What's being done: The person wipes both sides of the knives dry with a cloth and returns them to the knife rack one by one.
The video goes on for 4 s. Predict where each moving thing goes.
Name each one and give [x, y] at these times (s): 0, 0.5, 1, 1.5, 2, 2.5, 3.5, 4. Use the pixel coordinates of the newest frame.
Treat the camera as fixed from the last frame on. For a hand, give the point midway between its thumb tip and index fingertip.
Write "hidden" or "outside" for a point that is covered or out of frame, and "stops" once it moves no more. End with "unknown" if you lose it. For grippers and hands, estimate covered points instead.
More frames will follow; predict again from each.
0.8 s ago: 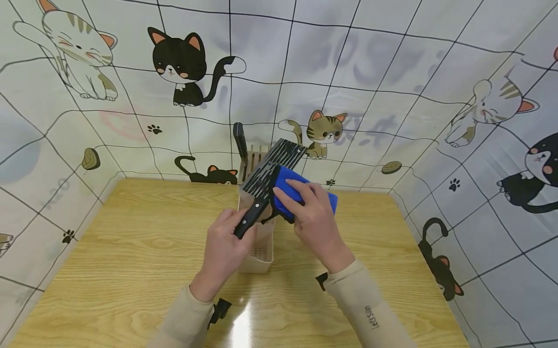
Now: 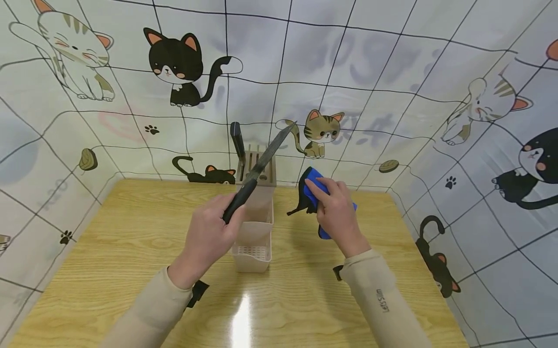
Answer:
black-handled steel cleaver: [261, 166] [260, 166] [262, 165] [262, 167] [259, 161] [256, 154] [258, 151] [261, 149]
blue cloth with black trim: [320, 198] [318, 222] [316, 236] [314, 234] [320, 234] stops
left hand: [244, 207] [239, 211] [236, 209] [234, 199] [232, 183] [228, 165] [245, 140] [247, 128]
right hand: [317, 188] [315, 209] [314, 219] [306, 219] [285, 216] [274, 217] stops

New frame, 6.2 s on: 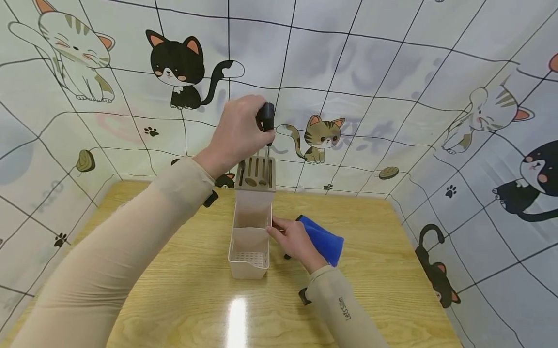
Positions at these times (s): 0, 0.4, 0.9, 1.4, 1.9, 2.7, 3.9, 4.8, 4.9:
black-handled steel cleaver: [268, 137] [270, 137] [272, 139] [274, 141] [274, 140] [275, 140] [275, 145] [275, 151] [275, 151]
left hand: [269, 126] [273, 128] [276, 131] [279, 138] [279, 140] [280, 142] [280, 149] [280, 154] [280, 154]

